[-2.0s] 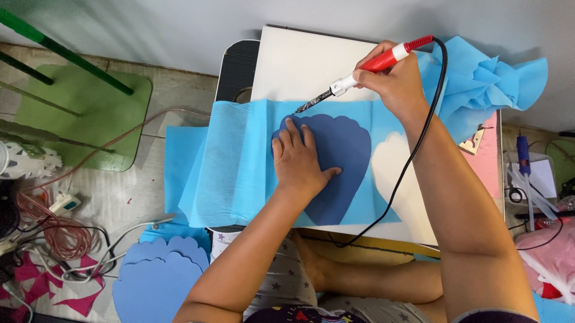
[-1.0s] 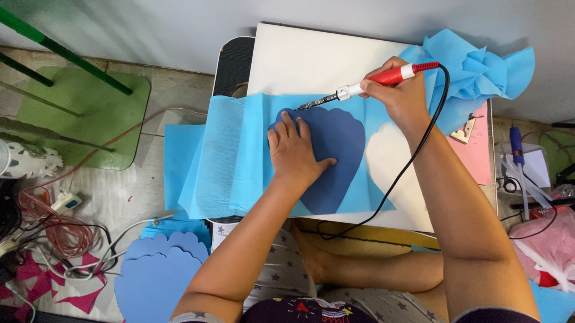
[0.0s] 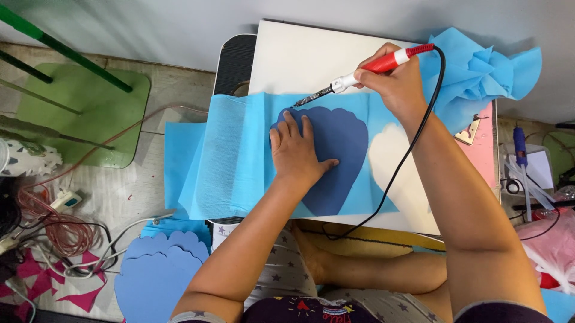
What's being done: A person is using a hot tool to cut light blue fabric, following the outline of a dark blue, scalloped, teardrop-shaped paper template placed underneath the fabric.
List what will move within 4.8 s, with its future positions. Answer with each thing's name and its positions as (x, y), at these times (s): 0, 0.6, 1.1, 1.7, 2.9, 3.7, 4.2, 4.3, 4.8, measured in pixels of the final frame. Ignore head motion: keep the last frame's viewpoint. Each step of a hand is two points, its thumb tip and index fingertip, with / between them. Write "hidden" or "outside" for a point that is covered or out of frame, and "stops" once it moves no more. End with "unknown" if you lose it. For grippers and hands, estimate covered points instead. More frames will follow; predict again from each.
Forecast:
red and white soldering iron: (350, 80) (350, 70) (350, 55) (358, 62) (367, 68) (405, 65) (482, 200) (483, 217) (444, 278)
left hand: (338, 161)/(303, 117) (338, 161)/(304, 116) (338, 161)/(306, 115) (339, 161)/(306, 115) (338, 161)/(305, 115) (337, 161)/(304, 116) (335, 161)/(302, 122) (334, 162)/(301, 122) (308, 187)/(304, 122)
right hand: (353, 74)/(367, 72) (351, 64)/(362, 56) (352, 48)/(360, 41) (364, 56)/(373, 49) (370, 64)/(381, 56) (418, 60)/(428, 59) (497, 206)/(507, 213) (498, 227)/(504, 232) (456, 289)/(473, 291)

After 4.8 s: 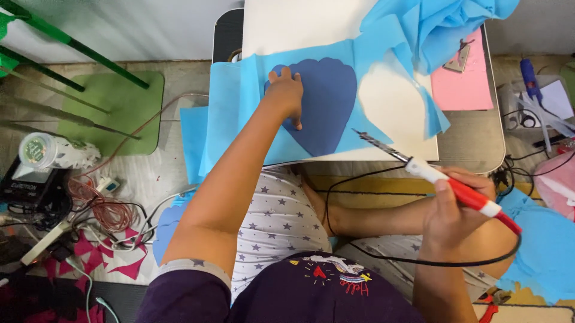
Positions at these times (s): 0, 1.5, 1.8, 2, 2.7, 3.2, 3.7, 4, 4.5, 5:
red and white soldering iron: (430, 174) (310, 184) (310, 184) (310, 186) (312, 188) (317, 191) (323, 193) (327, 195) (334, 200) (346, 203)
left hand: (305, 130)/(294, 73) (302, 133)/(306, 76) (309, 135)/(305, 76) (310, 134)/(305, 75) (310, 137)/(305, 76) (310, 139)/(305, 75) stops
right hand: (442, 181)/(458, 180) (307, 196)/(316, 192) (307, 196)/(316, 193) (307, 197)/(315, 194) (308, 199)/(317, 196) (313, 202)/(321, 199) (321, 204)/(329, 201) (326, 207)/(334, 204) (333, 212)/(342, 209) (345, 214)/(355, 212)

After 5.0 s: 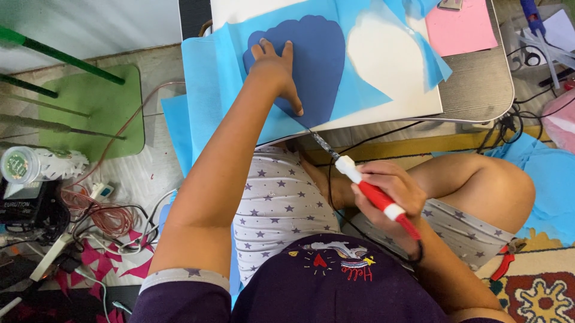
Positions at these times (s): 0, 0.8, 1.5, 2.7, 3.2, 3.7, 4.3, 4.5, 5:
red and white soldering iron: (353, 173) (343, 168) (343, 168) (349, 171) (446, 144) outside outside outside (234, 40)
left hand: (305, 114)/(288, 40) (304, 118)/(305, 47) (304, 117)/(305, 48) (304, 118)/(305, 49) (303, 121)/(302, 50) (320, 100)/(303, 65) (320, 119)/(319, 64) (342, 115)/(320, 64) (340, 111)/(324, 66)
right hand: (353, 186)/(364, 182) (344, 180)/(354, 174) (343, 180)/(354, 175) (349, 183)/(362, 179) (456, 152)/(488, 151) outside outside outside (234, 34)/(220, 28)

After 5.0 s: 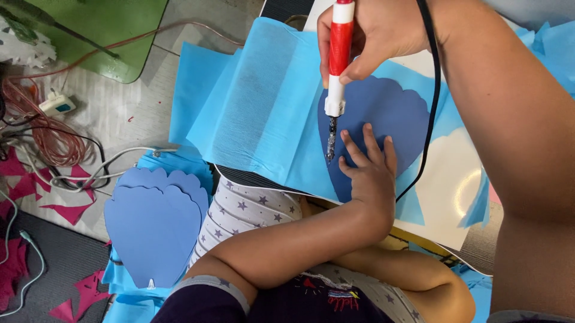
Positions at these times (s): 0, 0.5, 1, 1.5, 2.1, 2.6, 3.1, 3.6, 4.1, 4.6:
red and white soldering iron: (336, 92) (324, 99) (311, 93) (310, 86) (311, 75) (313, 72) (312, 67) (313, 57) (314, 50) (320, 43)
left hand: (373, 189)/(387, 140) (372, 193)/(387, 141) (374, 186)/(388, 141) (382, 177)/(388, 141) (381, 173)/(387, 141) (381, 175)/(387, 141) (375, 169)/(386, 138) (370, 170)/(372, 136) (364, 173)/(373, 136) (353, 164)/(363, 126)
right hand: (341, 86)/(329, 67) (329, 93)/(317, 80) (313, 87)/(300, 70) (314, 80)/(297, 61) (316, 70)/(298, 47) (321, 67)/(299, 46) (317, 58)/(301, 45) (316, 49)/(302, 40) (318, 42)/(302, 36) (325, 36)/(307, 27)

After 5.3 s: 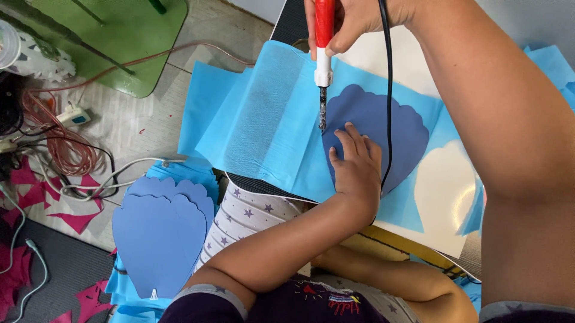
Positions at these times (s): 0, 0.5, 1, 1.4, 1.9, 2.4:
red and white soldering iron: (323, 65) (323, 58) (323, 55) (324, 55) (327, 52) (336, 41)
left hand: (365, 175)/(365, 140) (374, 189)/(364, 140) (368, 184)/(365, 143) (372, 191)/(365, 142) (373, 191)/(365, 138) (355, 188)/(364, 128)
right hand: (332, 57)/(314, 43) (328, 50)/(314, 46) (327, 48)/(313, 41) (329, 47)/(313, 42) (331, 45)/(317, 39) (334, 36)/(320, 10)

